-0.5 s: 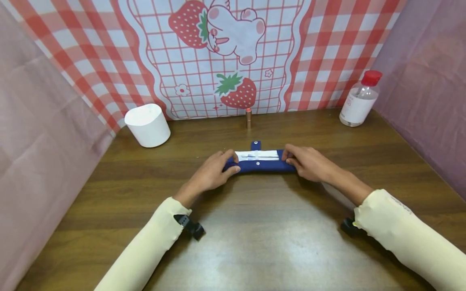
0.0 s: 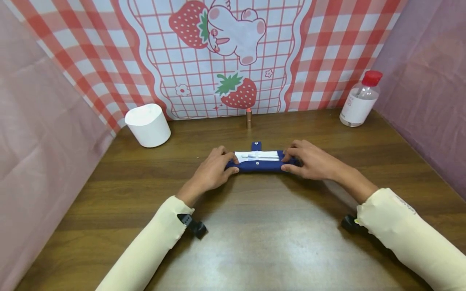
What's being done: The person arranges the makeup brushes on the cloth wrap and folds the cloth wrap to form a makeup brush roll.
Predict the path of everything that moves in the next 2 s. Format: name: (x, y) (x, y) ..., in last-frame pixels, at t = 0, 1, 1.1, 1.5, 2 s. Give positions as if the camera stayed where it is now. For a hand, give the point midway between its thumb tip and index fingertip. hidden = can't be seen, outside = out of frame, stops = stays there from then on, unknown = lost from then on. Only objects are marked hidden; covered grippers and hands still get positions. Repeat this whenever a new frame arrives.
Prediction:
right hand: (283, 165) (275, 159) (273, 156) (258, 151) (257, 161)

